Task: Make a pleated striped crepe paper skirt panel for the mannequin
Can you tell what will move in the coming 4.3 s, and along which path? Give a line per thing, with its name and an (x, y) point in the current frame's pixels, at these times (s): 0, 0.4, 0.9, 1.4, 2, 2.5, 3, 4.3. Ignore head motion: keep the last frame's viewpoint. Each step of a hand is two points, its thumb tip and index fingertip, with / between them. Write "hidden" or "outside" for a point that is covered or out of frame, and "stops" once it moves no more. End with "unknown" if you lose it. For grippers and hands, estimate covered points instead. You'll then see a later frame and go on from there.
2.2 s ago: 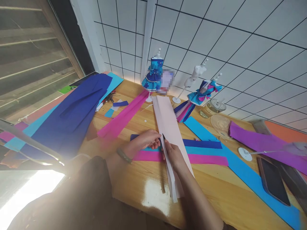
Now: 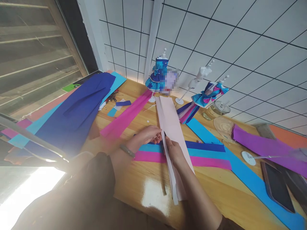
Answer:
pale pink crepe paper sheet: (175, 135) (175, 135) (174, 134) (174, 134) (175, 135) (173, 140) (181, 145) (188, 152)
small black thread snips: (166, 137) (166, 134) (164, 132) (165, 132) (169, 140) (200, 168) (218, 181) (188, 168)
left hand: (162, 131)/(162, 134) (163, 131)/(162, 134) (162, 131)/(162, 134) (162, 132)/(162, 134) (163, 132)/(162, 135) (164, 134)/(162, 135) (171, 141)/(167, 142) (177, 147)/(173, 150)
right hand: (167, 136)/(162, 146) (167, 134)/(161, 144) (166, 132)/(162, 145) (165, 132)/(162, 146) (170, 138)/(167, 151) (193, 168)/(195, 172) (209, 185)/(213, 192) (181, 171)/(180, 177)

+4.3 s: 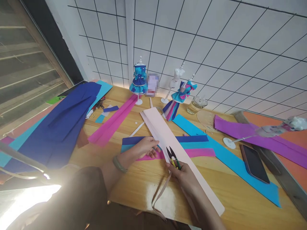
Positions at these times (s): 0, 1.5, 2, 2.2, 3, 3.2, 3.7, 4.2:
small black thread snips: (174, 158) (172, 160) (172, 166) (169, 161) (165, 152) stops
left hand: (163, 142)/(160, 145) (160, 148)/(159, 146) (160, 148)/(160, 146) (161, 148)/(159, 146) (161, 147)/(160, 143) (161, 147)/(160, 143) (161, 147)/(160, 143) (159, 141)/(157, 140)
right hand: (167, 162)/(168, 169) (176, 159)/(174, 173) (172, 159)/(168, 170) (169, 155)/(165, 165) (166, 149)/(162, 157) stops

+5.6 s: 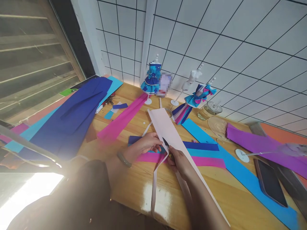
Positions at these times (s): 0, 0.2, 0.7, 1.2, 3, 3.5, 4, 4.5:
small black thread snips: (167, 144) (166, 144) (166, 144) (166, 145) (162, 136) (162, 137) (162, 138) (161, 135)
left hand: (165, 143)/(164, 140) (165, 143)/(164, 140) (165, 143)/(164, 140) (163, 141)/(163, 139) (161, 138)/(161, 141) (160, 138)/(161, 140) (156, 131)/(157, 134) (157, 133)/(157, 135)
right hand: (169, 146)/(170, 157) (168, 145)/(169, 156) (168, 146)/(169, 156) (167, 146)/(167, 156) (164, 138)/(162, 149) unknown

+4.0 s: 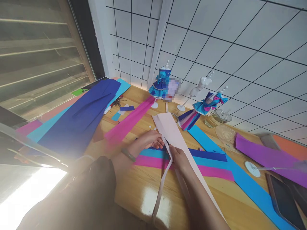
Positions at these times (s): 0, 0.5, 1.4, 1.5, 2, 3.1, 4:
pale pink crepe paper sheet: (184, 150) (184, 150) (183, 149) (183, 148) (183, 149) (182, 150) (183, 159)
small black thread snips: (168, 143) (167, 140) (165, 138) (165, 138) (165, 139) (170, 149) (210, 182)
right hand: (170, 144)/(166, 153) (169, 141)/(163, 150) (167, 141)/(163, 149) (167, 141)/(163, 149) (167, 141)/(162, 148) (167, 155)/(171, 164) (207, 187)/(208, 191)

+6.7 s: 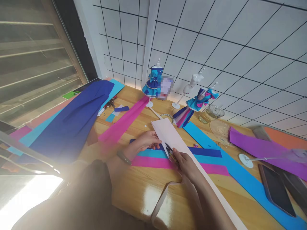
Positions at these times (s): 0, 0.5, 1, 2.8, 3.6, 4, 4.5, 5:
small black thread snips: (170, 150) (166, 145) (166, 144) hidden (163, 139) stops
left hand: (164, 143)/(162, 139) (163, 143)/(161, 139) (162, 143)/(161, 138) (163, 142)/(161, 137) (161, 137)/(160, 137) stops
right hand: (173, 149)/(176, 164) (169, 143)/(167, 157) (169, 143)/(168, 156) unknown

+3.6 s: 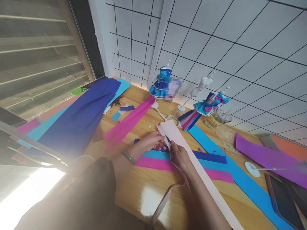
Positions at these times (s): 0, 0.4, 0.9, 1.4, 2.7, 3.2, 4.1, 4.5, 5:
small black thread snips: (169, 141) (169, 141) (169, 140) (169, 140) (169, 141) (166, 135) (167, 136) (166, 136) (164, 134)
left hand: (167, 138)/(165, 139) (166, 139)/(166, 140) (166, 139)/(166, 140) (166, 138)/(167, 139) (166, 138)/(166, 139) (166, 139)/(166, 140) (164, 134)/(164, 138) (162, 132)/(162, 135) (162, 133)/(162, 135)
right hand: (172, 142)/(171, 153) (172, 141)/(171, 153) (171, 141)/(170, 153) (172, 141)/(170, 154) (173, 141)/(169, 154) (169, 136)/(167, 148) (169, 137)/(167, 148) (169, 137)/(165, 147) (167, 133)/(164, 142)

